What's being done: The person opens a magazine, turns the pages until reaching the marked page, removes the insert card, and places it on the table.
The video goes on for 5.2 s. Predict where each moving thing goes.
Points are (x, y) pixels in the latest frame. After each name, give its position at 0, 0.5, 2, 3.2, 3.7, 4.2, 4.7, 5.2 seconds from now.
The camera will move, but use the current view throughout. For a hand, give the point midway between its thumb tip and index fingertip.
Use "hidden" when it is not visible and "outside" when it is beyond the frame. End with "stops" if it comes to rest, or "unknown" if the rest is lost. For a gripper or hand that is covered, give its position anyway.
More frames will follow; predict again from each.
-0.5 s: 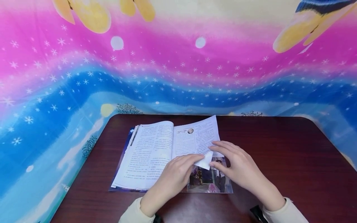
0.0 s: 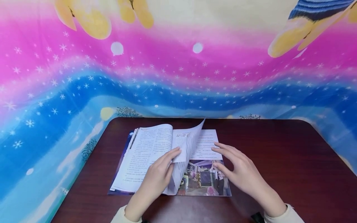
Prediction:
left hand: (179, 158) (153, 156) (210, 166) (148, 164) (125, 166) (121, 176) (124, 182) (125, 182)
right hand: (214, 158) (222, 161) (215, 165) (225, 170) (228, 170) (229, 173) (228, 177) (225, 179)

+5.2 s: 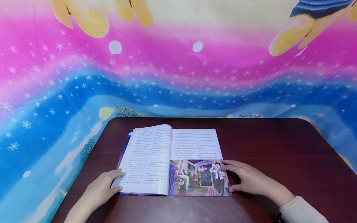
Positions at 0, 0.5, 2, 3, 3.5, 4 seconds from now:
left hand: (124, 183) (124, 183) (152, 177) (212, 176) (216, 174) (213, 168)
right hand: (226, 179) (225, 181) (221, 170) (220, 168) (219, 166) (216, 161)

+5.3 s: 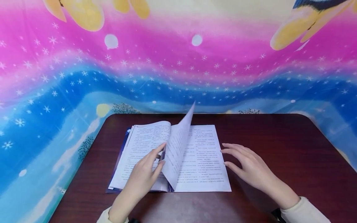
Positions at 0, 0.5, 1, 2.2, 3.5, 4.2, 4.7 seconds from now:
left hand: (167, 154) (139, 156) (127, 163) (127, 178) (152, 173) (198, 169) (207, 165)
right hand: (226, 159) (228, 164) (228, 170) (227, 178) (221, 169) (216, 161) (214, 159)

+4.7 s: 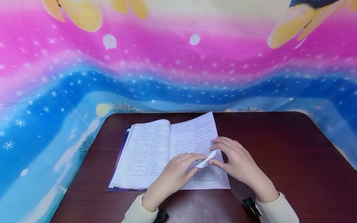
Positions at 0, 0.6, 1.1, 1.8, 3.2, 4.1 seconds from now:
left hand: (206, 163) (199, 158) (177, 151) (144, 152) (126, 174) (126, 177)
right hand: (213, 158) (217, 151) (221, 152) (226, 156) (226, 175) (224, 175)

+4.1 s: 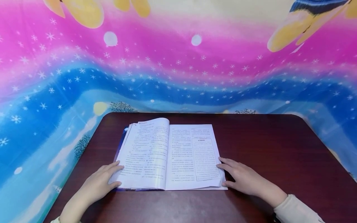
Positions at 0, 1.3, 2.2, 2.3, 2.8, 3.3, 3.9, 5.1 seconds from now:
left hand: (123, 177) (144, 170) (196, 171) (200, 170) (205, 162) (200, 162) (174, 157) (132, 160)
right hand: (222, 176) (219, 163) (213, 158) (212, 158) (211, 157) (212, 155) (217, 157) (222, 172)

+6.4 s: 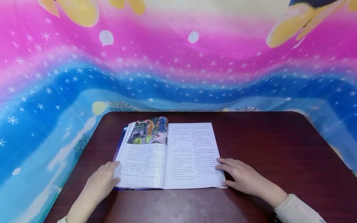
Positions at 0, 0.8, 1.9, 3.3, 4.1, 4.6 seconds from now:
left hand: (120, 173) (123, 174) (178, 169) (195, 161) (159, 155) (140, 156)
right hand: (221, 177) (215, 169) (209, 160) (210, 154) (218, 160) (222, 168)

